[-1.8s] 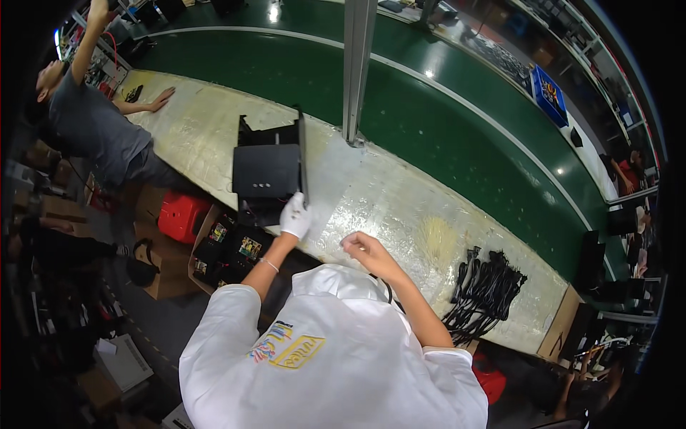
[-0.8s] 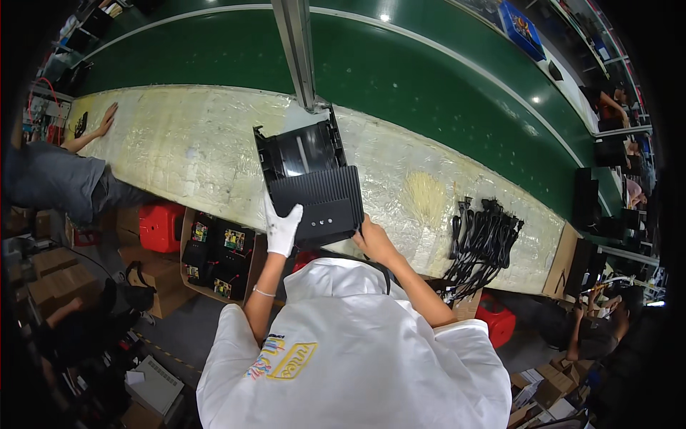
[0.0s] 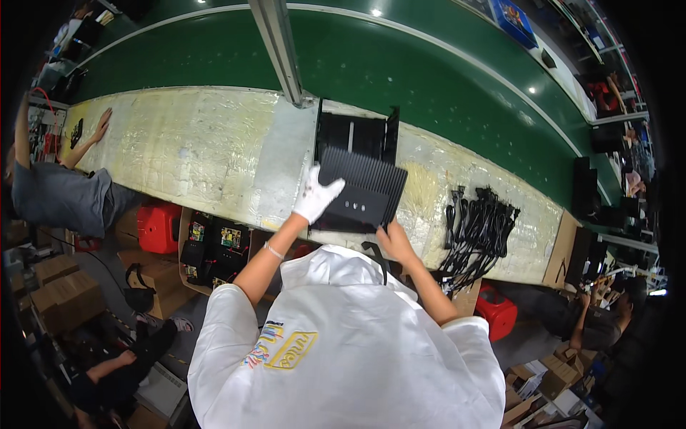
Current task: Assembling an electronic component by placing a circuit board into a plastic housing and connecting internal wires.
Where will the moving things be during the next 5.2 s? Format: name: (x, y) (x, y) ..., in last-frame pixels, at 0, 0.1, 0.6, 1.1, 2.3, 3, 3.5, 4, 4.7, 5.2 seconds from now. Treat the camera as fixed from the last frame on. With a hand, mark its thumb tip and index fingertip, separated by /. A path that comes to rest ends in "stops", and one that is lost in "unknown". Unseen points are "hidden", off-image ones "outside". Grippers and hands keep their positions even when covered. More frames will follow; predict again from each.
ribbed black cover with circuit board: (360, 188) (366, 171) (368, 199) (352, 235) (352, 242) stops
bundled black power cord: hidden hidden hidden hidden (484, 245) (443, 231) (468, 234) (445, 235) (362, 219) (349, 198)
left hand: (341, 183)/(322, 166) (348, 165)/(322, 147) (329, 207)/(333, 199) (310, 244)/(317, 238) (441, 238)/(443, 229) (455, 228)/(451, 227) (488, 225)/(486, 230) (462, 196)/(460, 201) (351, 202)/(371, 196) (335, 181)/(348, 184)
right hand: (378, 229)/(382, 209) (380, 215)/(385, 196) (405, 213)/(411, 196) (385, 256)/(386, 247) (491, 240)/(485, 243) (452, 261)/(460, 252) (452, 265)/(455, 250) (431, 297)/(421, 298) (375, 255)/(375, 256) (367, 225)/(366, 223)

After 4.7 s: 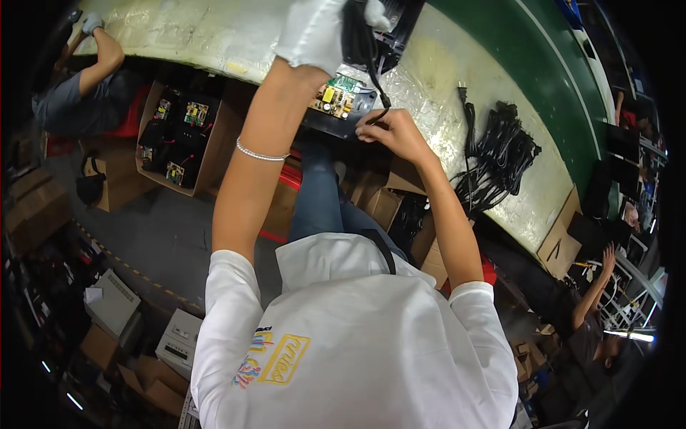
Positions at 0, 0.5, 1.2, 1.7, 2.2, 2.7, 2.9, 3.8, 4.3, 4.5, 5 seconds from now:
ribbed black cover with circuit board: (340, 105) (340, 105) (340, 105) (340, 105) (333, 100) (321, 112) (328, 109) (332, 111) (350, 103) stops
bundled black power cord: (359, 32) (344, 27) (338, 31) (382, 5) outside stops
white zip tie: hidden hidden hidden hidden hidden (411, 79) (397, 88) (376, 89) (378, 94) (374, 88) (378, 82)
left hand: outside outside outside outside (342, 73)/(347, 69) (347, 88)/(347, 90) (364, 92)/(367, 89) (362, 94)/(365, 94) (362, 83)/(360, 82) (358, 84)/(356, 81) (368, 86)/(370, 83)
right hand: (363, 124)/(363, 127) (360, 94)/(359, 94) (362, 105)/(361, 100) (373, 105)/(375, 101) (395, 86)/(395, 82) (422, 81)/(419, 80) (411, 91)/(409, 88) (381, 94)/(382, 90) (387, 96)/(386, 96) (385, 97)/(386, 90) (377, 95)/(379, 87)

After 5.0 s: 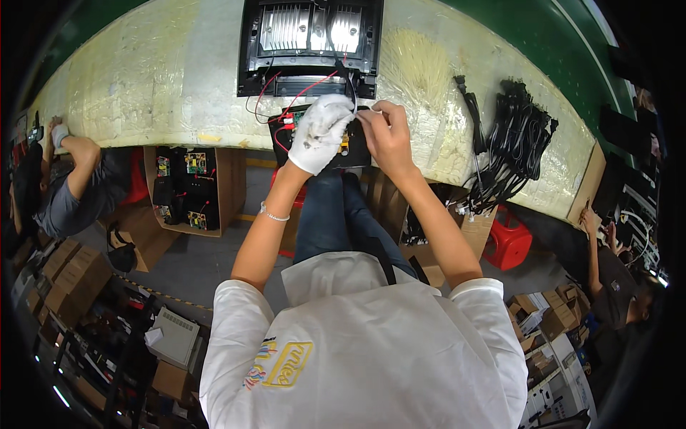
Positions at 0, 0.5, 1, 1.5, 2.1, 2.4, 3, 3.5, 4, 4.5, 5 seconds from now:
white zip tie: (359, 109) (375, 114) (370, 111) (368, 110) (373, 112) (375, 114) (376, 112) (372, 106) (375, 111) (370, 105) (375, 104)
left hand: (349, 119)/(351, 115) (354, 124)/(370, 110) (346, 128)/(366, 109) (345, 128)/(368, 110) (355, 127)/(374, 110) (361, 126)/(374, 113) (365, 112)/(341, 88) (363, 105)/(347, 94) (369, 112)/(350, 90) (362, 110)/(352, 94) (369, 107)/(357, 104)
right hand: (363, 122)/(363, 115) (377, 119)/(379, 114) (377, 116)/(378, 111) (376, 115)/(377, 110) (378, 115)/(381, 109) (378, 121)/(379, 115) (388, 112)/(390, 111) (386, 114)/(391, 111) (385, 122)/(392, 114) (388, 113)/(391, 109) (389, 116)/(392, 111)

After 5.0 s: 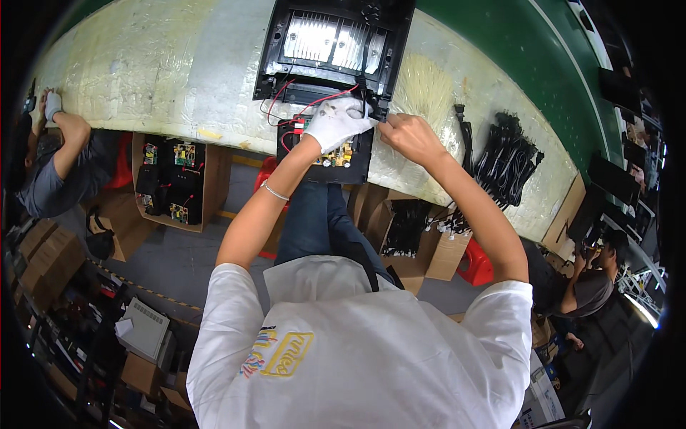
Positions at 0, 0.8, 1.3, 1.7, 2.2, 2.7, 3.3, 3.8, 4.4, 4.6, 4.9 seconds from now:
ribbed black cover with circuit board: (329, 153) (326, 156) (331, 163) (337, 159) (341, 157) (343, 153) (352, 153) (349, 153) (355, 154) stops
thin red wire: (327, 98) (317, 96) (334, 90) (326, 101) (314, 116) (317, 108) (314, 126) (309, 125) (316, 128) (314, 130) hidden
left hand: (371, 124)/(359, 119) (294, 172)/(297, 155) (303, 182)/(295, 163) (308, 163)/(307, 135) (312, 158)/(301, 128) (308, 153)/(301, 130) (313, 153)/(309, 137) (308, 149)/(301, 134) (314, 151)/(306, 140) stops
right hand: (388, 134)/(391, 130) (312, 134)/(286, 133) (308, 123)/(305, 120) (317, 121)/(313, 115) (312, 136)/(292, 93) (323, 122)/(318, 114) (324, 120)/(321, 117) (329, 127)/(323, 127) (333, 120)/(327, 123) (330, 125)/(327, 126) (319, 122)/(308, 114)

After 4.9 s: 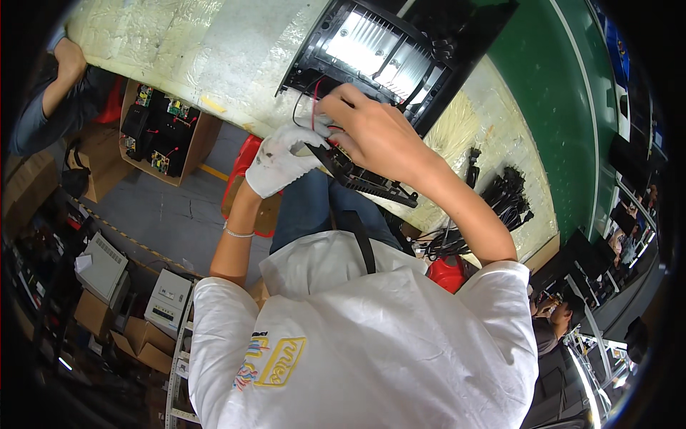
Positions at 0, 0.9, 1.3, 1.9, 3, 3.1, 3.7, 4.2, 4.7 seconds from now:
black plastic housing: (393, 51) (393, 51) (393, 51) (393, 51) (393, 51) (393, 51) (407, 19) (404, 11) outside
ribbed black cover with circuit board: (362, 175) (359, 172) (364, 172) (362, 173) (354, 173) (360, 179) (423, 85) (413, 63) (516, 3)
bundled black power cord: (443, 50) (443, 50) (443, 50) (443, 50) (443, 50) (443, 50) outside (420, 4) outside
thin black wire: (294, 113) (288, 113) (296, 118) (302, 130) (335, 121) (335, 121) hidden hidden hidden
left hand: (322, 158)/(321, 143) (314, 152)/(319, 136) (318, 157)/(324, 144) (317, 157)/(324, 143) (303, 152)/(316, 136) (302, 156)/(313, 144) (355, 59)/outside (330, 86)/(341, 17) outside
right hand: (341, 135)/(332, 122) (348, 146)/(336, 137) (348, 130)/(338, 122) (343, 134)/(333, 127) (376, 201)/(395, 186) (380, 201)/(402, 192) (484, 44)/(490, 48) (373, 129)/(385, 118) (480, 58)/(487, 56)

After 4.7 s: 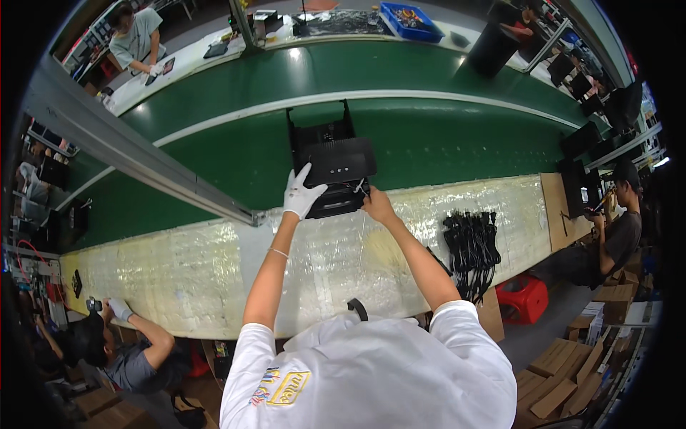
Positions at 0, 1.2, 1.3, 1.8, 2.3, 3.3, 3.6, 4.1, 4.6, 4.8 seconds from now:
black plastic housing: (327, 158) (380, 151) stops
ribbed black cover with circuit board: (337, 162) (395, 152) stops
left hand: (324, 188)/(307, 163) (232, 282)/(278, 232) (231, 293)/(277, 239) (272, 366)/(312, 281) (263, 348)/(318, 285) (268, 326)/(350, 285) (300, 275)/(340, 262) (302, 293)/(288, 279) (296, 295)/(285, 283) (296, 296)/(286, 284)
right hand: (366, 198)/(368, 190) (341, 288)/(342, 266) (340, 313)/(341, 296) (312, 356)/(302, 330) (313, 370)/(308, 344) (336, 348)/(338, 321) (334, 308)/(335, 286) (361, 302)/(353, 288) stops

